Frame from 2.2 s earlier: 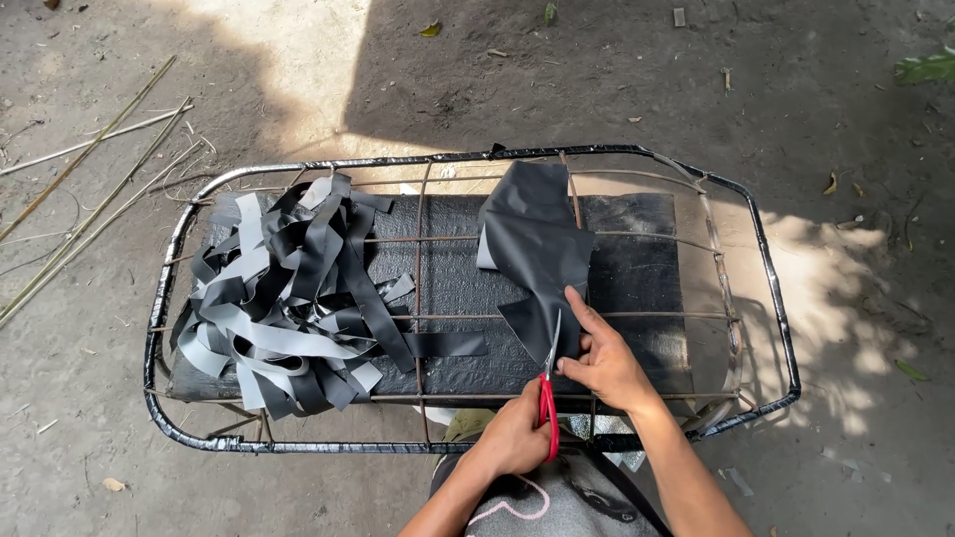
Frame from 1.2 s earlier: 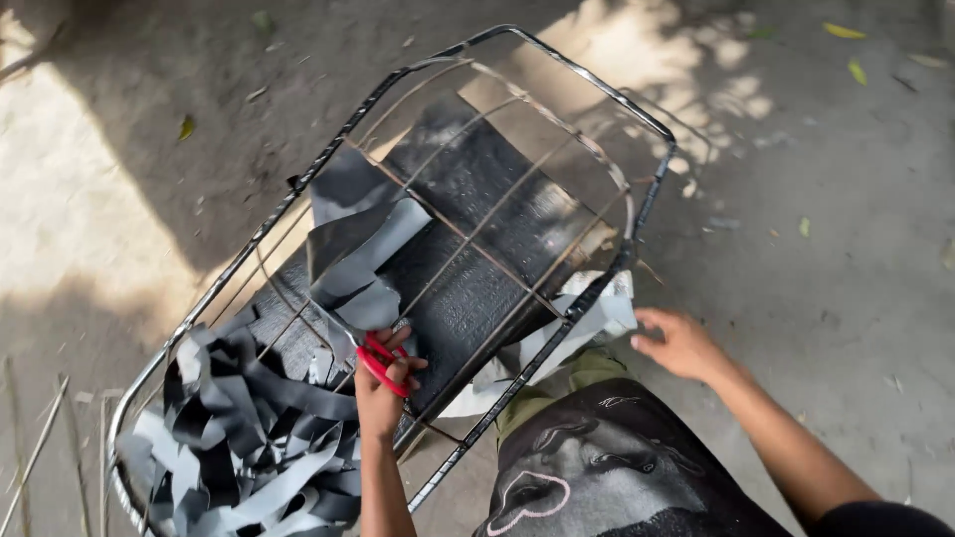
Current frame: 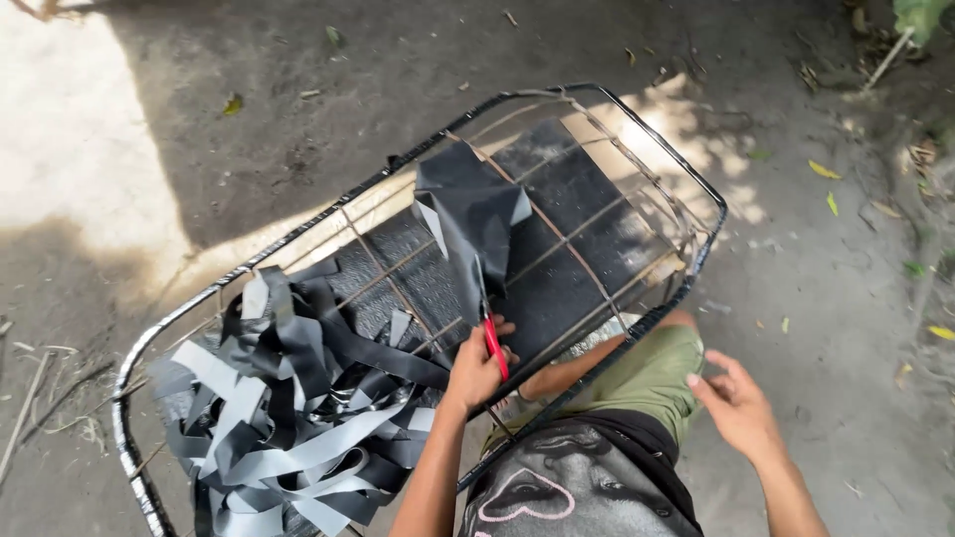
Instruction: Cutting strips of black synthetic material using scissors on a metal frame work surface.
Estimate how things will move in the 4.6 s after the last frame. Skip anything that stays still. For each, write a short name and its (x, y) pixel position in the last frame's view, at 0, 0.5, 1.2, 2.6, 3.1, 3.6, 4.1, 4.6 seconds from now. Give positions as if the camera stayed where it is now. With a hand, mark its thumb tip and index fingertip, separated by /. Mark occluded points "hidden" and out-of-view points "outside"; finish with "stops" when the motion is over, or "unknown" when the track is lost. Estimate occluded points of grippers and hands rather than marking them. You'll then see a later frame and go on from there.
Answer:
red-handled scissors: (489, 325) (515, 363) (520, 395) (527, 389) (524, 379) (521, 380) (528, 382) (536, 379)
black synthetic sheet: (472, 221) (486, 234) (496, 254) (479, 253) (477, 251) (473, 257) (477, 264) (476, 276)
left hand: (501, 350)/(502, 320) (527, 399)/(531, 373) (535, 434)/(535, 399) (539, 424)/(539, 401) (540, 419)/(543, 390) (537, 420)/(539, 385) (542, 418)/(549, 405) (547, 423)/(547, 425)
right hand: (693, 379)/(703, 357) (522, 295)/(517, 262) (534, 348)/(523, 303) (534, 368)/(515, 298) (526, 347)/(512, 289) (520, 352)/(508, 291) (531, 348)/(514, 289) (537, 342)/(516, 285)

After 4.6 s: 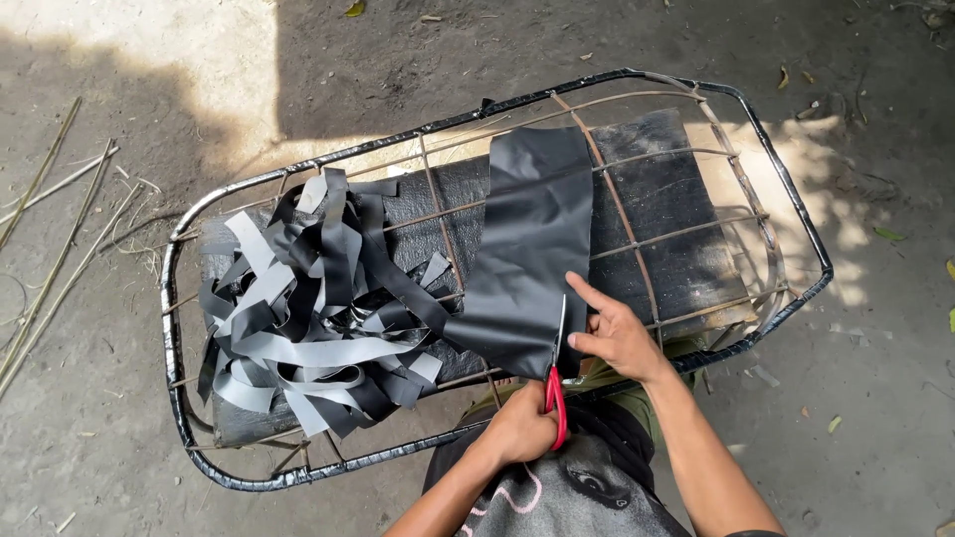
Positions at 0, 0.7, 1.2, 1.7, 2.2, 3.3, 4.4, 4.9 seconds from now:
red-handled scissors: (555, 376) (558, 373) (557, 378) (557, 378) (549, 373) (552, 368) (544, 366) (535, 359)
black synthetic sheet: (533, 251) (528, 254) (530, 266) (527, 280) (520, 292) (512, 302) (499, 324) (493, 325)
left hand: (549, 422)/(549, 425) (563, 417)/(580, 415) (563, 424)/(577, 412) (565, 430)/(573, 402) (551, 413)/(562, 408) (558, 412)/(571, 388) (547, 408)/(557, 394) (540, 396)/(555, 386)
right hand: (570, 340)/(569, 275) (566, 322)/(571, 271) (565, 338)/(570, 273) (568, 324)/(573, 272) (555, 345)/(559, 280) (560, 321)/(560, 275) (549, 334)/(553, 271) (542, 345)/(546, 276)

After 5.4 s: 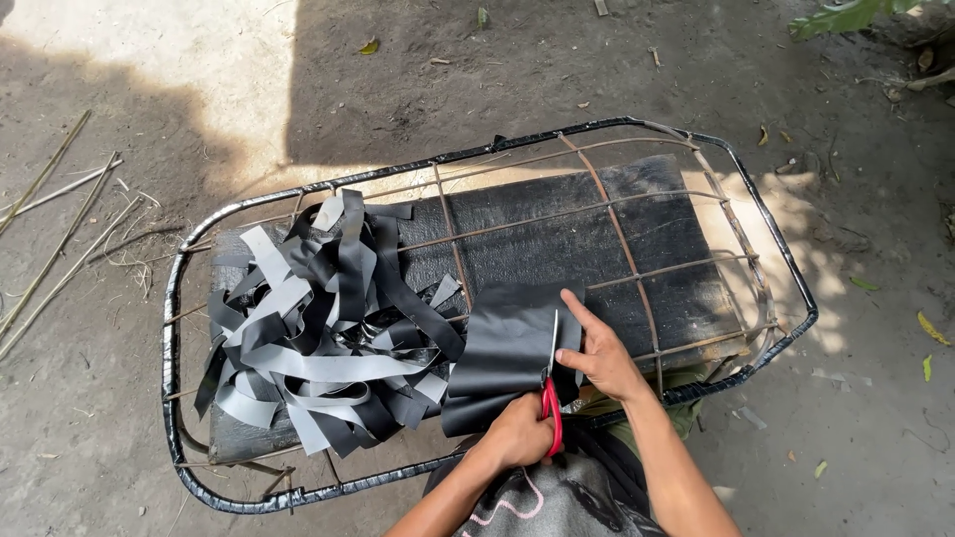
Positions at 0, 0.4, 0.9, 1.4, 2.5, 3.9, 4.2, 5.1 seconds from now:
red-handled scissors: (549, 386) (547, 382) (551, 385) (550, 381) (557, 388) (118, 353) (300, 379) (518, 414)
black synthetic sheet: (504, 352) (503, 353) (502, 361) (498, 364) (494, 368) (497, 359) (535, 326) (559, 259)
black strip with grey backing: hidden hidden hidden hidden (564, 340) (205, 312) hidden hidden
left hand: (549, 425)/(559, 442) (560, 410)/(561, 415) (557, 420)/(566, 424) (553, 417)/(557, 420) (551, 423)/(551, 388) (209, 311)/(156, 291) (350, 374)/(326, 362) (522, 456)/(525, 423)
right hand: (555, 355)/(565, 294) (552, 362)/(559, 299) (558, 354)/(564, 297) (554, 370)/(561, 307) (539, 374)/(542, 336) (523, 356)/(542, 314) (560, 265)/(572, 221) (577, 302)/(574, 282)

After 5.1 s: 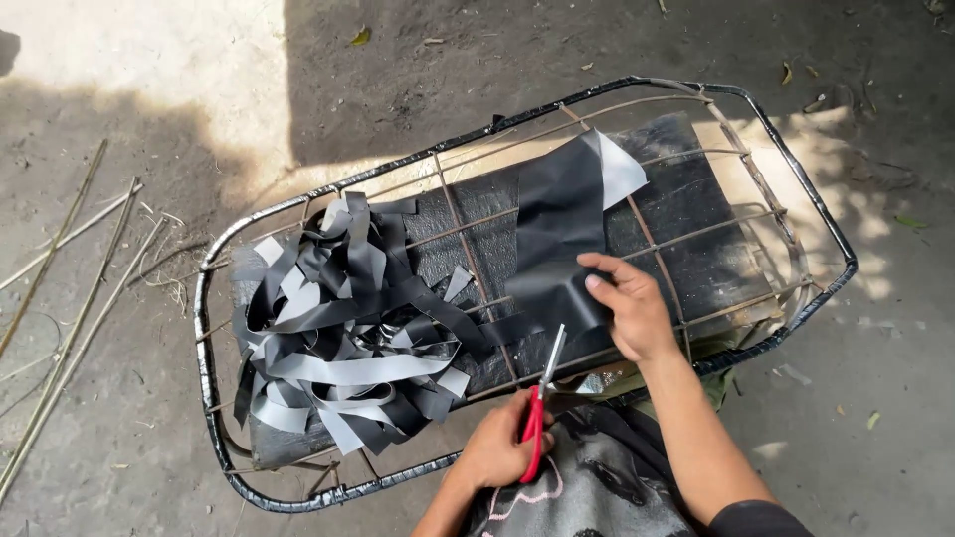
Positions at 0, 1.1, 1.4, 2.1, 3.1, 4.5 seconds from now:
red-handled scissors: (539, 398) (546, 375) (544, 382) (547, 380) stops
black synthetic sheet: (566, 239) (556, 242) (554, 246) (551, 260) (543, 264) (545, 275)
left hand: (547, 440)/(547, 406) (552, 412)/(552, 378) (546, 414)/(551, 388) (555, 407)/(545, 407) (557, 413)/(557, 414) (556, 409)/(561, 408)
right hand: (588, 281)/(583, 261) (559, 332)/(555, 275) (557, 345)/(554, 274) (560, 353)/(555, 274) (566, 328)/(560, 285) (566, 338)/(560, 282)

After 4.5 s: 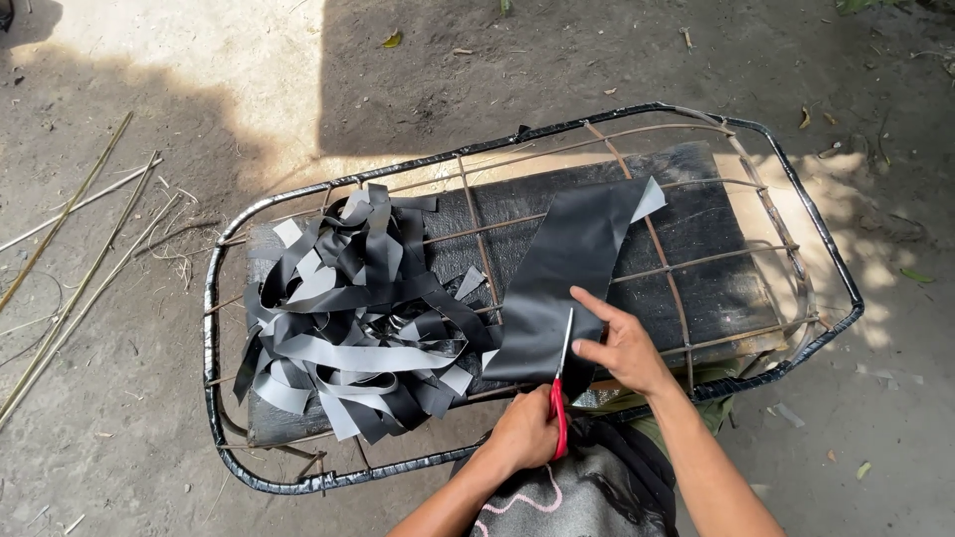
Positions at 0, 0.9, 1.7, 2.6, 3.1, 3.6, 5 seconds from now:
red-handled scissors: (558, 386) (565, 396) (586, 394) (602, 360) (609, 369) (607, 366) (618, 369)
black synthetic sheet: (560, 283) (563, 301) (576, 296) (574, 277) (580, 289) (584, 301) (590, 303)
left hand: (557, 417)/(562, 416) (558, 432)/(562, 444) (590, 418)/(581, 436) (613, 383)/(614, 365) (615, 395)/(612, 404) (614, 395)/(611, 401) (628, 405)/(616, 397)
right hand: (574, 348)/(573, 292) (582, 354)/(584, 298) (604, 334)/(602, 295) (608, 308)/(591, 265) (617, 318)/(604, 256) (618, 330)/(605, 262) (628, 329)/(625, 262)

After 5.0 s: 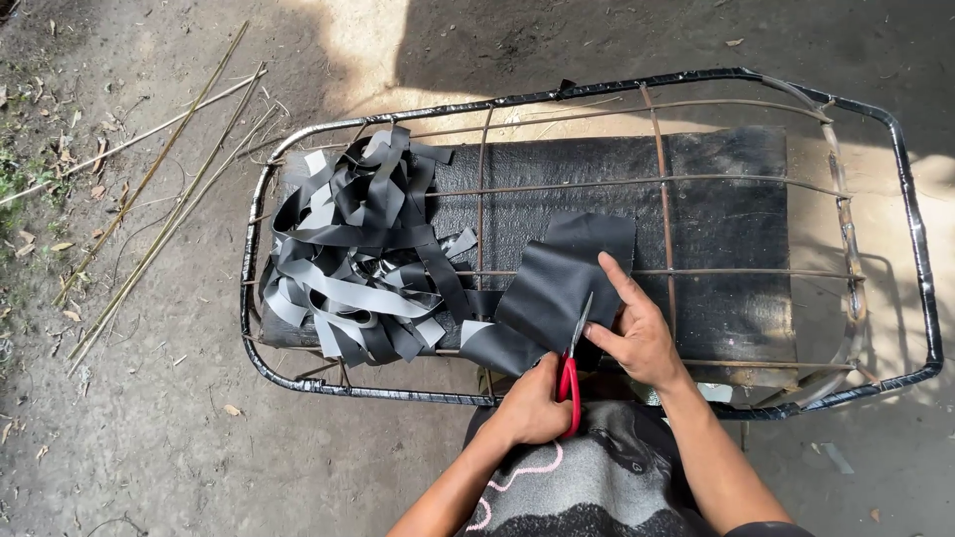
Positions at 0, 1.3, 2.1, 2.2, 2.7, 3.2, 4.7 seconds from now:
red-handled scissors: (570, 364) (584, 351) (588, 345) stops
black synthetic sheet: (555, 292) (562, 298) (559, 306) (562, 306) (567, 304) (567, 309) (557, 317)
left hand: (568, 401)/(558, 390) (583, 391)/(581, 374) (588, 389)/(595, 365) (590, 393)/(599, 362) (589, 389)/(594, 368) (584, 391)/(597, 357) (595, 377)/(587, 365)
right hand: (587, 328)/(604, 257) (598, 323)/(604, 251) (603, 315)/(612, 243) (614, 295)/(627, 237) (601, 320)/(605, 248) (605, 308)/(614, 248) (587, 296)/(615, 257)

